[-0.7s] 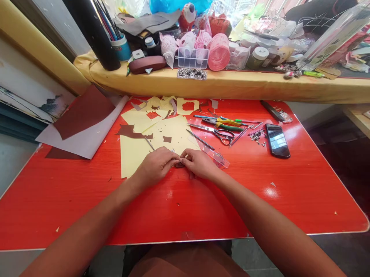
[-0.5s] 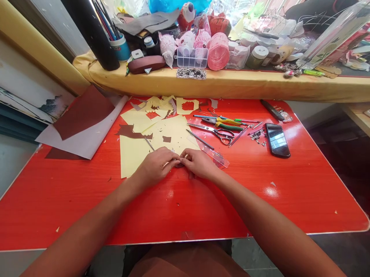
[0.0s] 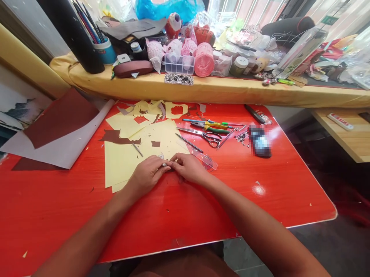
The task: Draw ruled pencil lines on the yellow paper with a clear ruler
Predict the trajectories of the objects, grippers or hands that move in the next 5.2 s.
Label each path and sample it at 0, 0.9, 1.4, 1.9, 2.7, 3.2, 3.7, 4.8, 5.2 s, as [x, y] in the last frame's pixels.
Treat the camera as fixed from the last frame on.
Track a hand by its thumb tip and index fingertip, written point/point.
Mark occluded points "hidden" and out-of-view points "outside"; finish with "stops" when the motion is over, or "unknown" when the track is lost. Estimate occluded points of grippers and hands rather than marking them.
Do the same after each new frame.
yellow and green pliers: [208, 126] [208, 126] [206, 123] [206, 124] [189, 140] [185, 157] [174, 167] [179, 149] [170, 146]
right hand: [169, 163]/[170, 168] [208, 131]/[208, 127] [207, 130]/[207, 122] [207, 132]/[209, 125] [189, 146]/[196, 140] [180, 158]/[179, 155] [180, 173]/[170, 155] [182, 154]/[177, 143] [172, 150]/[169, 139]

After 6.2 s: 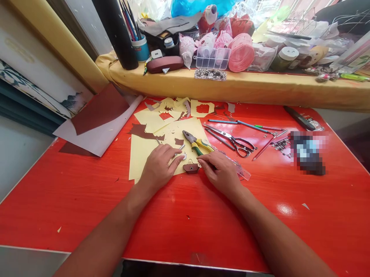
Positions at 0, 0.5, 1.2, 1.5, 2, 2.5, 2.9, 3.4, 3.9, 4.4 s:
left hand: [182, 156]/[183, 153] [191, 171]/[190, 167] [192, 168]/[189, 159] [192, 168]/[189, 158] [192, 169]/[193, 158] [191, 168]/[193, 158] [193, 170]/[195, 158] [190, 168]/[196, 159] [196, 174]/[200, 158] [191, 164]/[194, 156]
right hand: [201, 159]/[197, 162] [204, 164]/[201, 165] [201, 162]/[195, 160] [199, 166]/[196, 165] [198, 166]/[196, 164] [197, 168]/[196, 164] [198, 167]/[198, 165] [198, 166]/[196, 165] [202, 165]/[200, 164] [203, 165]/[201, 163]

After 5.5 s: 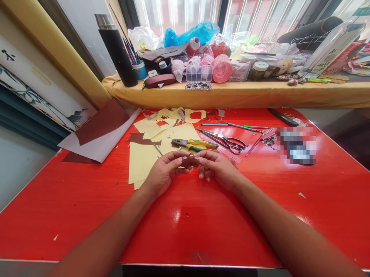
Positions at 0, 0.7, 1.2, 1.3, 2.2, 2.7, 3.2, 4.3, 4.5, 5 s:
left hand: [186, 158]/[188, 155] [187, 159]/[188, 156] [191, 162]/[189, 160] [190, 160]/[188, 160] [187, 158]/[187, 158] [194, 167]/[190, 156] [194, 166]/[190, 157] [188, 162]/[185, 153] stops
right hand: [196, 159]/[194, 159] [195, 159]/[194, 160] [192, 163]/[192, 164] [192, 162]/[192, 164] [193, 161]/[193, 163] [193, 160]/[193, 163] [188, 164]/[188, 158] [195, 156]/[191, 155] stops

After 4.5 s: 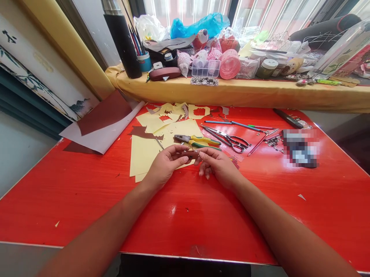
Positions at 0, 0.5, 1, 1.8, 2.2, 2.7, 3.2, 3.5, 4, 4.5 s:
left hand: [192, 158]/[188, 149] [192, 156]/[189, 151] [194, 158]/[190, 153] [189, 149]/[191, 148] [186, 148]/[190, 147] [191, 156]/[190, 148] [193, 160]/[186, 149] stops

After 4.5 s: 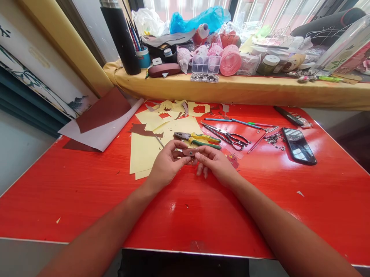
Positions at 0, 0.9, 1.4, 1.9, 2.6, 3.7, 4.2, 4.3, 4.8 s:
left hand: [193, 157]/[185, 148] [191, 148]/[188, 152] [191, 151]/[187, 151] [195, 157]/[189, 151] [191, 152]/[186, 147] [191, 155]/[186, 143] [192, 155]/[187, 142] [192, 153]/[189, 144] [191, 151]/[187, 154]
right hand: [193, 154]/[190, 153] [195, 152]/[191, 153] [195, 152]/[190, 151] [195, 151]/[193, 154] [198, 148]/[193, 152] [196, 152]/[193, 152] [195, 154]/[192, 151] [194, 154]/[192, 152] [193, 156]/[191, 156]

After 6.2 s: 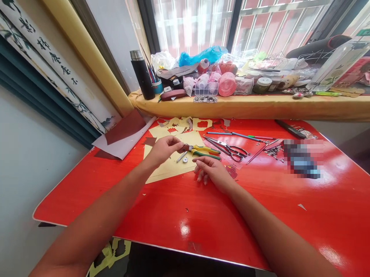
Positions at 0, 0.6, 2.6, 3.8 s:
small brown leather piece: [183, 148] [198, 150] hidden [262, 89]
left hand: [186, 143]/[182, 146] [199, 143]/[192, 147] unknown
right hand: [194, 161]/[193, 162] [199, 157]/[196, 152] [194, 179]/[189, 179] [193, 178]/[187, 176]

